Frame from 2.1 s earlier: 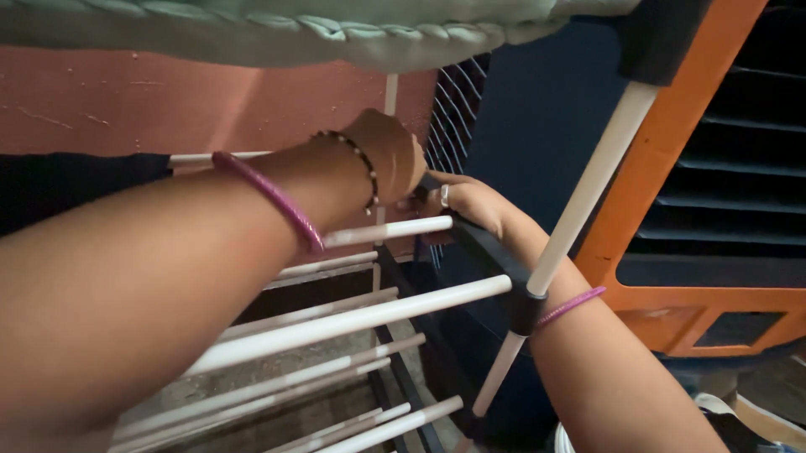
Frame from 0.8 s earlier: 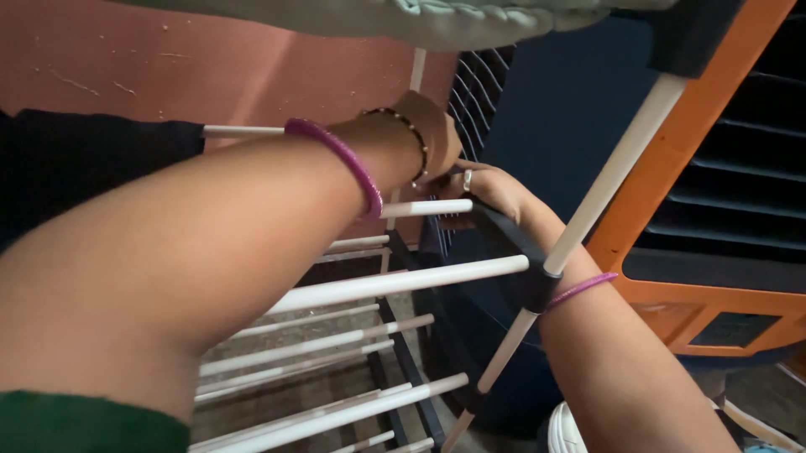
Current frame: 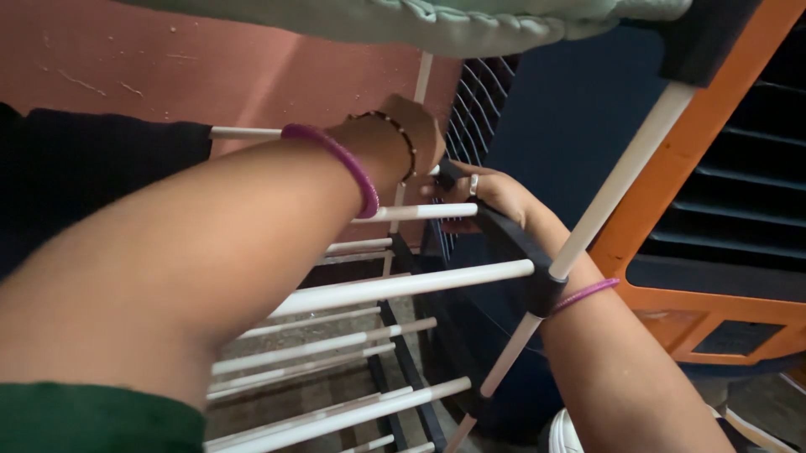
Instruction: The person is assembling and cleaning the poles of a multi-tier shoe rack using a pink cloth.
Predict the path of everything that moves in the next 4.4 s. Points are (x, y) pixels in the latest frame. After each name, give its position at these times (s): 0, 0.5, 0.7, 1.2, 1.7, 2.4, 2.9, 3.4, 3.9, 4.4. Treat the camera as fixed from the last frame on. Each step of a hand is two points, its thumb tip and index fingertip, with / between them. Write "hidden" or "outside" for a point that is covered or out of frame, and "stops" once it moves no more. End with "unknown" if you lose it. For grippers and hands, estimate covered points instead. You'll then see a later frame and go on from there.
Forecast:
pink patterned cloth: hidden hidden (383, 119) (374, 120) (409, 142) (454, 170) (455, 160) (463, 150) (480, 162) (461, 164)
left hand: (419, 174)/(413, 162) (418, 163)/(412, 155) (439, 186)/(430, 174) (433, 186)/(424, 171) (419, 184)/(420, 174) (441, 171)/(449, 166) (461, 182)/(453, 179) (456, 182)/(468, 152) (431, 209)/(456, 200) (444, 198)/(465, 182)
right hand: (450, 189)/(430, 171) (452, 189)/(429, 168) (453, 186)/(438, 173) (451, 200)/(436, 183) (452, 186)/(437, 165) (456, 219)/(445, 203) (451, 199)/(437, 193) (454, 207)/(446, 198) (452, 204)/(440, 201) (455, 182)/(442, 177)

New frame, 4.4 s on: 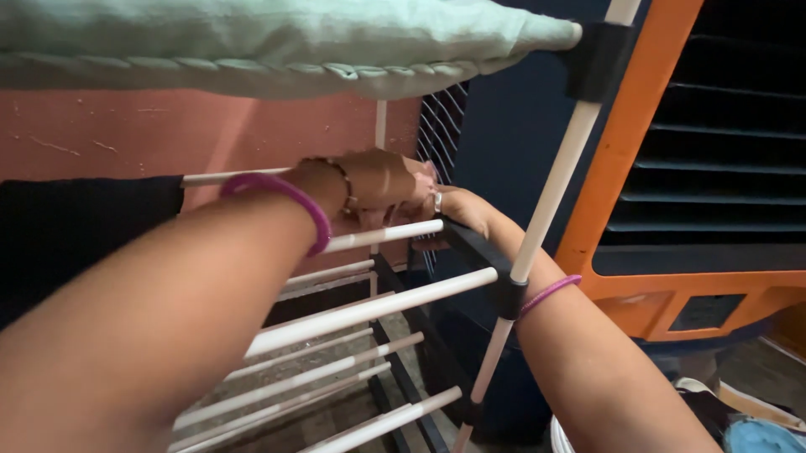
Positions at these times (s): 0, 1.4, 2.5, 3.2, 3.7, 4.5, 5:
pink patterned cloth: (418, 185) (413, 173) (425, 190) (480, 220) (467, 218) (284, 281) (209, 304)
white and black multi-tier shoe rack: (327, 274) (332, 283) (298, 296) (300, 302) (301, 298) (200, 388) (163, 420)
left hand: (406, 218)/(425, 201) (386, 219)/(383, 204) (437, 206)/(421, 201) (458, 244)/(463, 243) (460, 245)/(453, 240) (332, 340)/(320, 322) (250, 375)/(216, 357)
right hand: (419, 201)/(407, 198) (426, 206)/(410, 214) (473, 235)/(468, 270) (473, 242)/(461, 264) (473, 241)/(463, 256) (460, 257)/(439, 254) (414, 284)/(399, 274)

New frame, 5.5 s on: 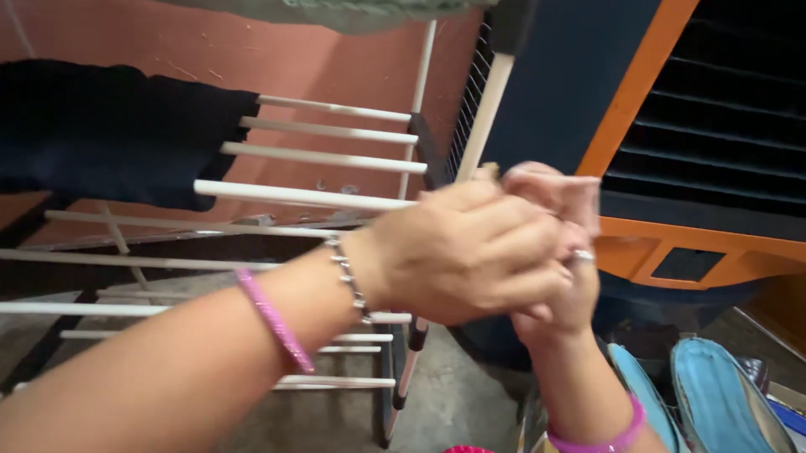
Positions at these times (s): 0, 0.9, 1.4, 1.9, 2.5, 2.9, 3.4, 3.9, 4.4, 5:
pink patterned cloth: (554, 199) (398, 267) (309, 305) (390, 238) (348, 217) (338, 216) (333, 253) (329, 274) (333, 275) (340, 290)
white and black multi-tier shoe rack: (277, 195) (259, 211) (218, 224) (191, 229) (227, 241) (216, 225) (213, 200) (220, 196) (235, 190) (246, 202)
left hand: (545, 292)/(543, 265) (270, 209)/(227, 200) (186, 230)/(133, 199) (381, 182)/(367, 160) (337, 163)/(364, 150) (348, 146)/(355, 158) (356, 154)/(347, 174) (357, 159)/(340, 184) (365, 161)/(343, 185) (366, 165)/(351, 187)
right hand: (554, 215)/(530, 182) (435, 206)/(395, 223) (364, 270)/(339, 259) (402, 270)/(368, 281) (345, 226)/(343, 197) (335, 228)/(337, 199) (331, 261)/(341, 219) (334, 293)/(336, 251) (330, 283)/(340, 253) (330, 293)/(341, 259)

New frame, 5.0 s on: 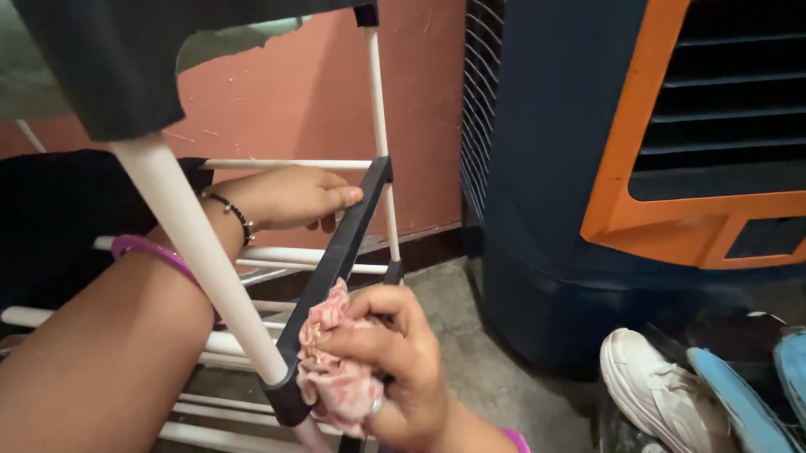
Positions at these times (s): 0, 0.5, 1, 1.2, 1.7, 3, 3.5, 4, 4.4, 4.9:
pink patterned cloth: (336, 365) (329, 375) (345, 330) (342, 345) (336, 377) (327, 376) (342, 333) (358, 288) (378, 265) (388, 228)
white and black multi-tier shoe rack: (214, 277) (218, 286) (220, 288) (221, 289) (223, 285) (225, 284) (225, 287) (240, 275) stops
left hand: (356, 194)/(347, 219) (357, 193)/(344, 217) (358, 195)/(347, 219) (359, 194)/(348, 216) (363, 193)/(346, 216) (365, 188)/(347, 219) (365, 192)/(352, 211) (370, 186)/(357, 206) (370, 189)/(358, 211) (371, 188)/(361, 213)
right hand: (327, 367)/(328, 329) (324, 396)/(323, 355) (350, 349)/(343, 302) (337, 363)/(327, 316) (336, 380)/(326, 339) (331, 391)/(315, 356) (342, 338)/(336, 294) (361, 294)/(353, 256) (380, 274)/(375, 221) (391, 230)/(390, 185)

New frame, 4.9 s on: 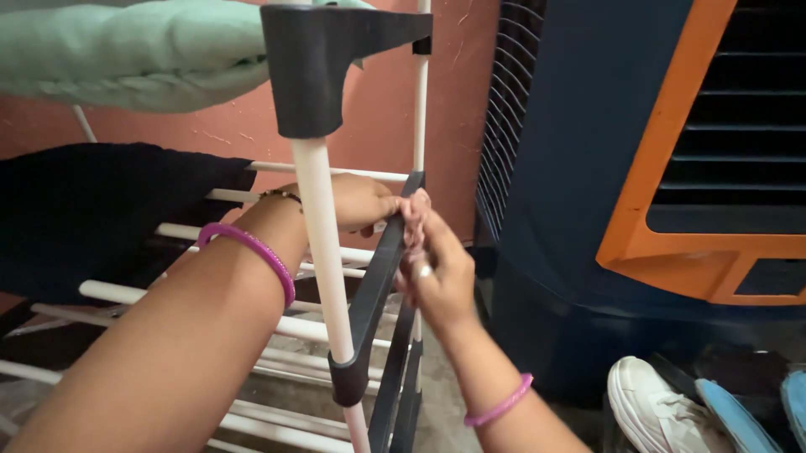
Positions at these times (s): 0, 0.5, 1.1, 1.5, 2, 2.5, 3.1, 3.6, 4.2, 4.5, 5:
pink patterned cloth: (414, 239) (400, 264) (404, 254) (408, 189) hidden hidden (347, 252) (297, 329) (286, 389) (415, 240) (293, 357)
white and black multi-tier shoe rack: (271, 277) (271, 276) (268, 281) (273, 277) (230, 296) (211, 309) (227, 311) (234, 314) (230, 312) (247, 328) (212, 325)
left hand: (400, 201)/(387, 225) (401, 202)/(382, 223) (382, 206)/(380, 213) (385, 220)/(378, 212) (134, 257)/(159, 255) (130, 250)/(140, 241) (307, 253)/(305, 249) (299, 247)/(298, 253) (294, 279)/(275, 272) (300, 301)/(292, 272) (296, 298)/(263, 286)
right hand: (417, 242)/(419, 200) (389, 292)/(391, 256) (406, 277)/(398, 243) (413, 204)/(405, 193) (415, 216)/(409, 201) (408, 232)/(400, 220) (367, 261)/(354, 244) (308, 339)/(314, 342) (264, 401)/(271, 390) (411, 223)/(405, 227) (287, 361)/(289, 347)

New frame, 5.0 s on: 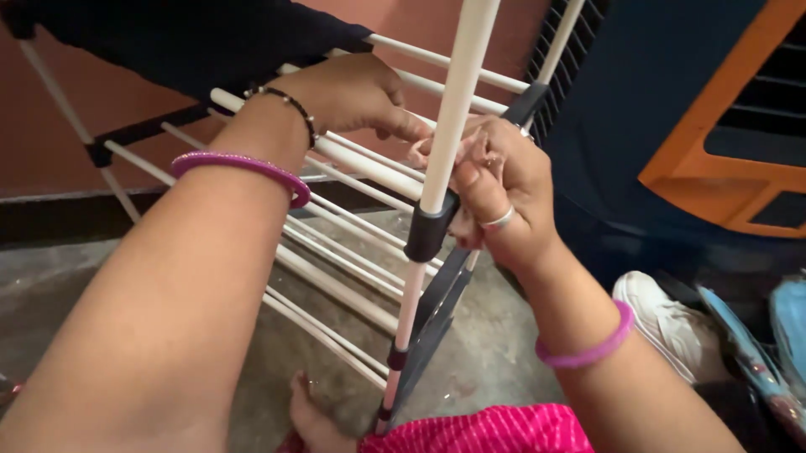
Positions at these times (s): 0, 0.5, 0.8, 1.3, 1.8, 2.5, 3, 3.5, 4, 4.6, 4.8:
pink patterned cloth: (469, 164) (461, 139) (447, 173) (482, 157) (456, 224) (468, 215) (497, 197) (520, 154) (524, 173) (529, 178) (553, 145)
white and black multi-tier shoe rack: (340, 157) (326, 162) (326, 168) (318, 143) (339, 158) (330, 147) (338, 144) stops
left hand: (424, 143)/(383, 134) (429, 163)/(415, 140) (400, 148)/(400, 134) (326, 178)/(335, 168) (406, 157)/(399, 164) (416, 169)/(410, 172) (435, 127)/(434, 134) (442, 138)/(417, 153) (427, 135)/(407, 156) (429, 132)/(397, 161) (429, 125)/(399, 157)
right hand: (473, 160)/(455, 161) (462, 127)/(456, 135) (444, 158)/(437, 140) (491, 117)/(477, 124) (460, 228)/(456, 175) (463, 267)/(460, 196) (496, 200)/(507, 146) (532, 136)/(541, 98) (531, 149)/(540, 114) (527, 149)/(518, 105) (530, 98)/(520, 94)

